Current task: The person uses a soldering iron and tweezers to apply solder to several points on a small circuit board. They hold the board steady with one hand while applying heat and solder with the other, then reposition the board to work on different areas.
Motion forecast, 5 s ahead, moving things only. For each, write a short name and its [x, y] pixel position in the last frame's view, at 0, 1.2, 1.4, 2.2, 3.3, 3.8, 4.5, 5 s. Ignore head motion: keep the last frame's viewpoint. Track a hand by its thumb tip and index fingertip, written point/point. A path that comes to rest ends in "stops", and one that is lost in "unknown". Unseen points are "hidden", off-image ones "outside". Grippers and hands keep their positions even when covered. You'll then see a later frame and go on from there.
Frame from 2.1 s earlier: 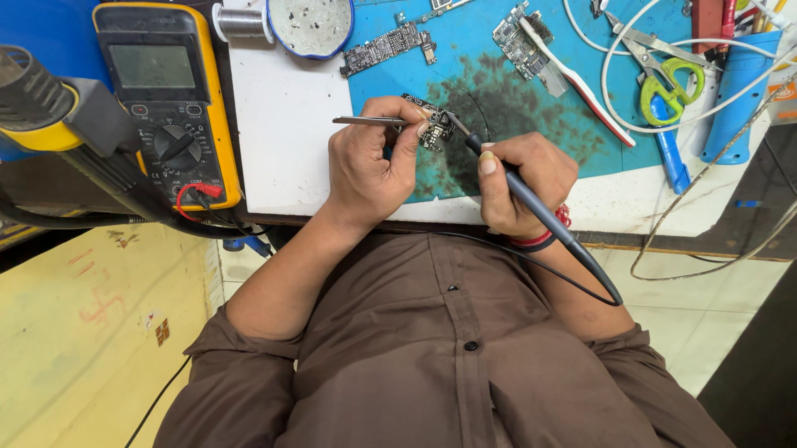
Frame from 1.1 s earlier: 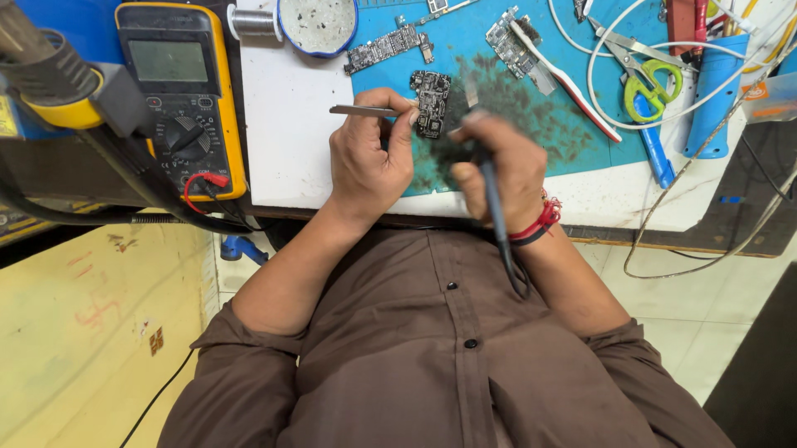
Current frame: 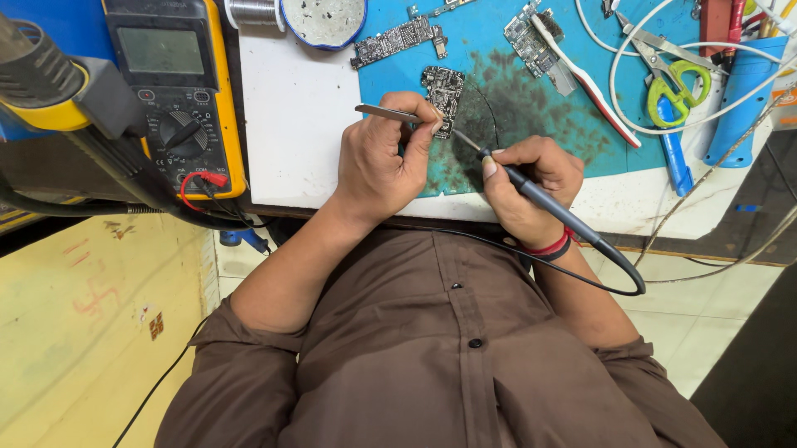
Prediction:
dark blue soldering iron: [528, 188] [527, 186] [530, 188] [524, 183] [527, 173] stops
metal tweezers: [396, 115] [397, 115] [397, 116] [397, 116] [395, 112] [347, 80] [335, 94] [335, 94]
left hand: [437, 121]/[424, 112] [437, 120]/[425, 111] [436, 121]/[424, 113] [438, 120]/[425, 114] [439, 120]/[427, 110] [373, 111]/[344, 63] unknown
right hand: [491, 159]/[501, 159] [490, 155]/[499, 157] [490, 157]/[501, 159] [484, 152]/[493, 147] [492, 144]/[505, 132] stops

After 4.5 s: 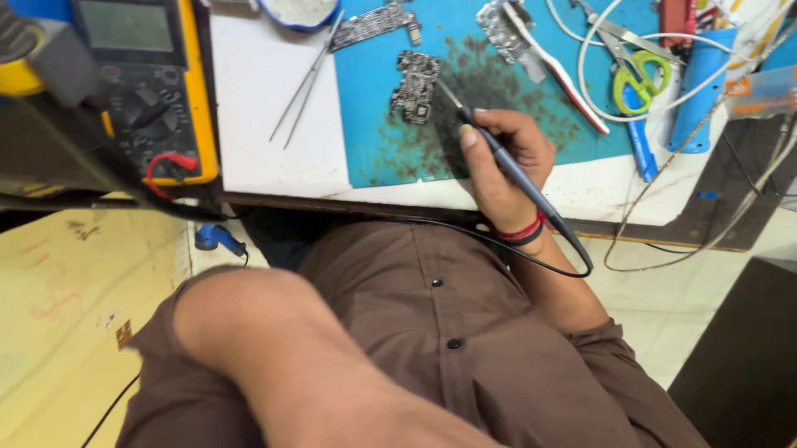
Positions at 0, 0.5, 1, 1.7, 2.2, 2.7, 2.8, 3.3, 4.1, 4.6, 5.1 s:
small black circuit board: [415, 87] [415, 87] [415, 91] [422, 91] [425, 92] stops
right hand: [471, 133]/[480, 119] [468, 134]/[479, 119] [481, 125]/[482, 121] [478, 129]/[482, 128] [476, 128]/[481, 128] [476, 130]/[481, 130] [476, 131]/[481, 131] [474, 131]/[481, 130] [475, 130]/[479, 129] [473, 132]/[477, 131] [488, 132]/[492, 124]

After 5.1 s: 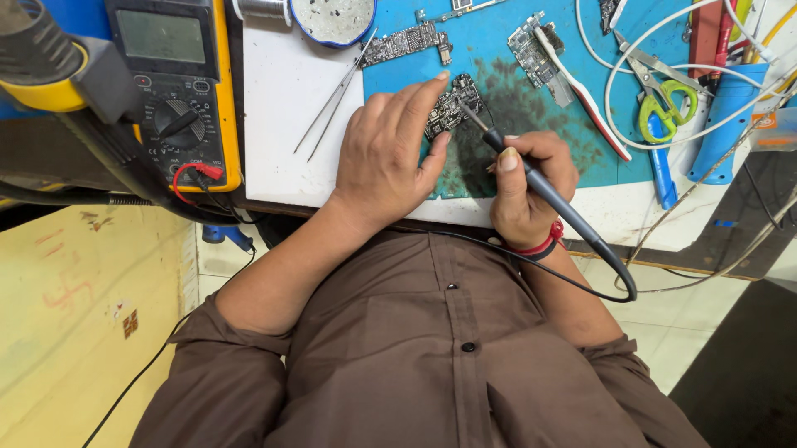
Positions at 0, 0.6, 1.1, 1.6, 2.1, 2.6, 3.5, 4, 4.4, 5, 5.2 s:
dark blue soldering iron: [534, 178] [535, 184] [534, 184] [533, 183] [533, 184] [533, 182] [542, 166] [534, 190] [525, 188] [522, 195] [520, 198]
left hand: [444, 137]/[444, 74] [439, 141]/[450, 79] [440, 142]/[451, 80] [439, 141]/[450, 81] [438, 142]/[451, 82] [438, 141]/[451, 81] [451, 153]/[437, 77] stops
right hand: [509, 150]/[512, 142] [498, 147]/[503, 151] [497, 147]/[502, 151] [496, 148]/[502, 152] [497, 148]/[502, 153] [496, 147]/[501, 149] [516, 137]/[527, 124] [501, 152]/[506, 157] [492, 151]/[499, 156] [490, 155]/[499, 161] [487, 157]/[499, 163]

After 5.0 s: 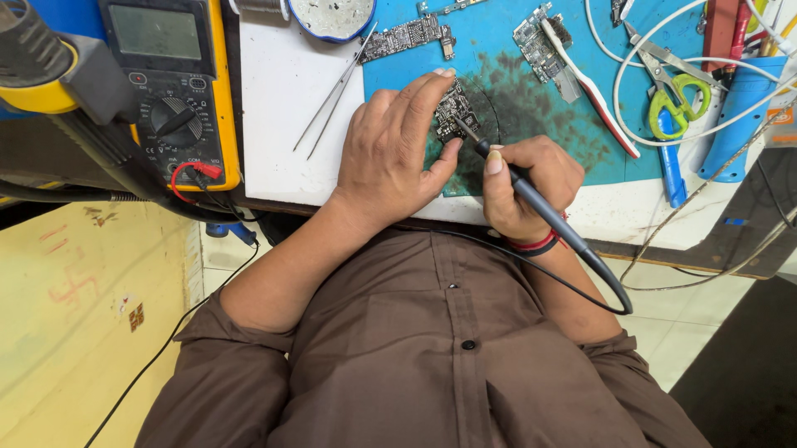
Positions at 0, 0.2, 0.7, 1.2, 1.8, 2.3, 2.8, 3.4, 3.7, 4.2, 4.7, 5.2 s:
dark blue soldering iron: [527, 192] [525, 196] [523, 198] [521, 198] [519, 197] [517, 195] [516, 195] [515, 198] [516, 196] [515, 197] [552, 167] [538, 184]
right hand: [494, 151]/[503, 157] [492, 153]/[503, 159] [491, 154]/[502, 163] [491, 153]/[502, 162] [490, 154]/[500, 161] [487, 151]/[497, 156] [485, 152]/[496, 158] [481, 154]/[492, 159] [485, 152]/[493, 157] [485, 154]/[494, 157] [519, 137]/[537, 121] [505, 153]/[511, 153]

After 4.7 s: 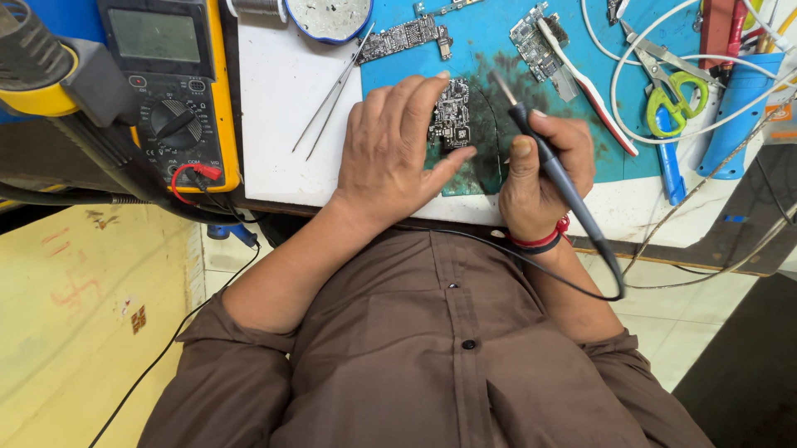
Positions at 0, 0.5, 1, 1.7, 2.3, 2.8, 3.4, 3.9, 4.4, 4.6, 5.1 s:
dark blue soldering iron: [550, 165] [536, 183] [530, 186] [527, 185] [537, 183] [529, 187] [528, 188] [528, 187] [556, 184] [540, 196] [548, 191]
small black circuit board: [450, 113] [450, 115] [451, 118] [452, 122] [454, 121] [453, 120] [453, 121] [454, 121] [455, 126] stops
left hand: [464, 153]/[443, 73] [438, 148]/[450, 83] [441, 145]/[442, 84] [437, 146]/[446, 87] [435, 147]/[446, 83] [435, 146]/[445, 85] [436, 147]/[446, 87] [437, 147]/[446, 87] [432, 147]/[449, 91] [427, 144]/[456, 99] [466, 163]/[452, 97]
right hand: [517, 137]/[535, 120] [504, 152]/[510, 152] [493, 150]/[500, 154] [490, 151]/[498, 154] [503, 149]/[510, 147] [493, 152]/[500, 154] [492, 149]/[500, 154] [492, 150]/[500, 155] [527, 161]/[533, 145] [505, 164]/[511, 166] [512, 156]/[517, 160]

